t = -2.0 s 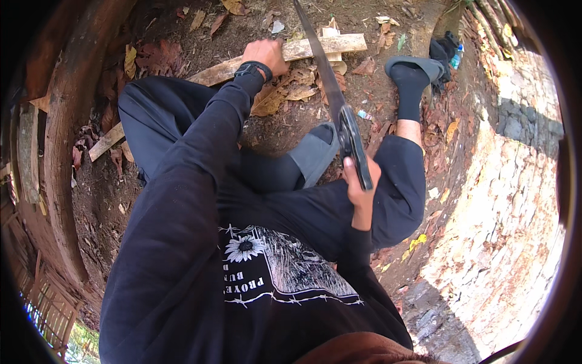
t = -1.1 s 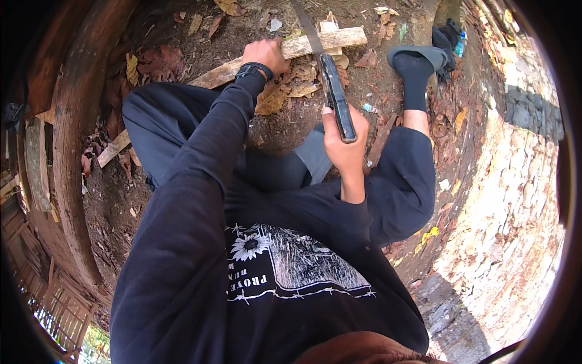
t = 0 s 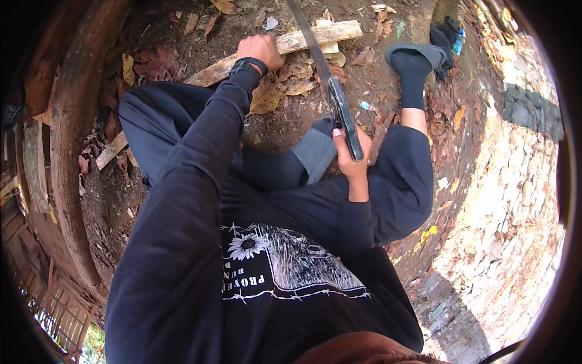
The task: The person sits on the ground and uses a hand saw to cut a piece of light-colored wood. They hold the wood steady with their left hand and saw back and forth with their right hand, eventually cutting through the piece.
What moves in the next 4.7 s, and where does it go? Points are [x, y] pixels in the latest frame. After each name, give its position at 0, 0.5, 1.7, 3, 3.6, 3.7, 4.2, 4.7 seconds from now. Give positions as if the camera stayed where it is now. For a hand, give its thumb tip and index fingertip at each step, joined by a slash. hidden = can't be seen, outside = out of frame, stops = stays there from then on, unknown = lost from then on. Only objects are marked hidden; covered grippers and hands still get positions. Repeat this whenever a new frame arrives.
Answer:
hand saw with black handle: [326, 73] [332, 93] [319, 56] [334, 100] [333, 102] [333, 98] [337, 103] [331, 92]
right hand: [334, 132]/[338, 134] [340, 154]/[344, 156] [328, 121]/[332, 122] [347, 172]/[349, 169] [342, 168]/[344, 171] [345, 168]/[348, 171] [343, 167]/[348, 174] [340, 162]/[343, 166]

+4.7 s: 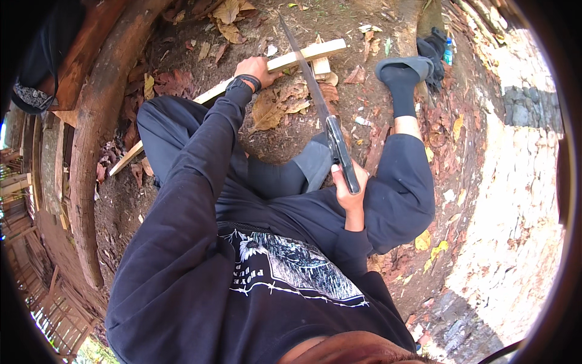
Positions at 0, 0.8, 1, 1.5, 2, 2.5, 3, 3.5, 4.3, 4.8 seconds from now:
hand saw with black handle: [321, 105] [324, 105] [322, 109] [324, 108] [329, 122] [326, 113] [307, 70] [331, 119] [317, 88] [326, 125]
left hand: [281, 75]/[264, 68] [276, 74]/[265, 67] [276, 74]/[265, 68] [274, 75]/[266, 69] [272, 75]/[265, 68] [273, 74]/[266, 68] [274, 76]/[266, 69] [271, 74]/[265, 68] stops
right hand: [334, 167]/[337, 171] [337, 163]/[340, 167] [333, 163]/[337, 166] [336, 166]/[340, 169] [345, 184]/[346, 186] [339, 176]/[343, 179] [317, 119]/[322, 123] [345, 178]/[348, 178] [326, 139]/[330, 144] [339, 182]/[341, 178]

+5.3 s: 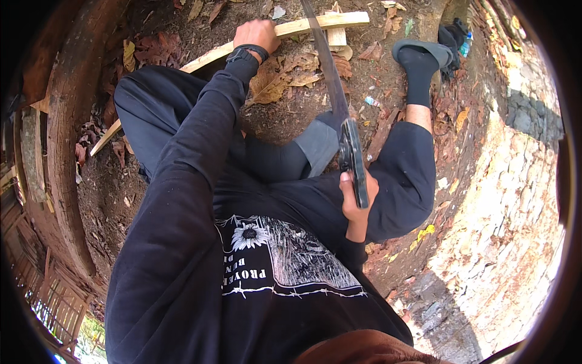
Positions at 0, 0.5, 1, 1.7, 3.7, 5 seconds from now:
hand saw with black handle: [339, 102] [333, 69] [330, 54] [342, 100] [344, 100] [374, 130]
right hand: [343, 169]/[345, 168] [339, 130]/[343, 133] [333, 110]/[337, 115] [351, 169]/[356, 176] [347, 165]/[349, 169] [385, 229]/[379, 227]

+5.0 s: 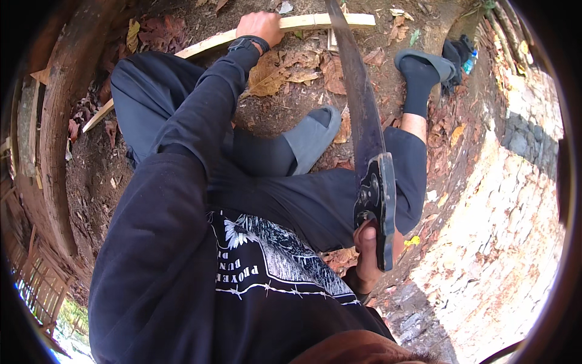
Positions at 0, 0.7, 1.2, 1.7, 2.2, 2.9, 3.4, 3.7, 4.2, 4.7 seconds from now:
hand saw with black handle: [366, 127] [336, 58] [335, 57] [340, 76] [337, 58] [344, 76] [349, 94] [334, 50] [333, 41] [331, 44]
right hand: [371, 229]/[365, 227] [348, 114]/[347, 120] [344, 114]/[346, 119] [352, 137]/[354, 140] [348, 116]/[351, 125] [356, 138]/[357, 143] [358, 156]/[359, 158] [345, 103]/[349, 112] [339, 92]/[343, 99] [336, 96]/[339, 104]

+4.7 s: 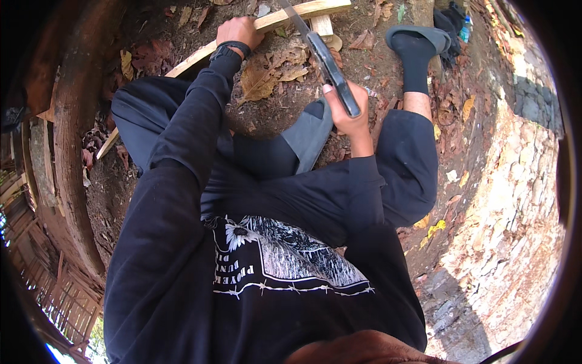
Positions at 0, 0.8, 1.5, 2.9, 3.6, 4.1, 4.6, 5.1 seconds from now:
hand saw with black handle: [311, 36] [332, 83] [311, 34] [310, 37] [313, 60] [308, 62] [304, 66] [302, 69]
left hand: [262, 34]/[250, 27] [256, 32]/[248, 26] [256, 29]/[247, 24] [252, 27]/[241, 22] [246, 31]/[250, 20] [256, 35]/[252, 22] stops
right hand: [326, 88]/[332, 96] [348, 141]/[348, 140] [329, 85]/[335, 92] [328, 93]/[333, 99] [327, 120]/[330, 123] [319, 123]/[322, 128] [314, 135]/[318, 139] [313, 141]/[315, 142]

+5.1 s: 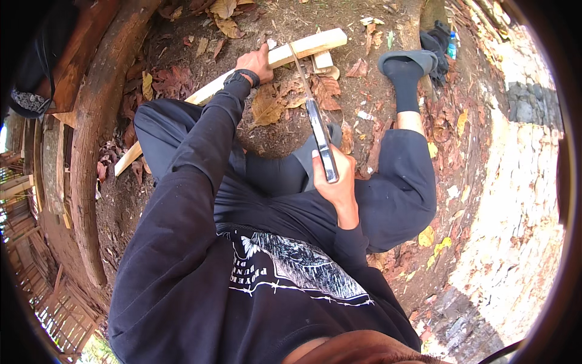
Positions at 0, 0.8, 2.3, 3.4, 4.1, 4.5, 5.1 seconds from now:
hand saw with black handle: [308, 95] [310, 91] [326, 89] [316, 92] [319, 87] [295, 88] [307, 97]
left hand: [267, 67]/[263, 52] [266, 62]/[261, 52] [273, 68]/[265, 59] [271, 68]/[264, 61] [273, 68]/[267, 61] [274, 65]/[266, 61] [261, 72]/[258, 67]
right hand: [318, 157]/[320, 158] [318, 147]/[321, 150] [341, 139]/[346, 145] [322, 150]/[324, 150] [327, 150]/[333, 154] [270, 146]/[281, 148] [310, 159]/[317, 164]

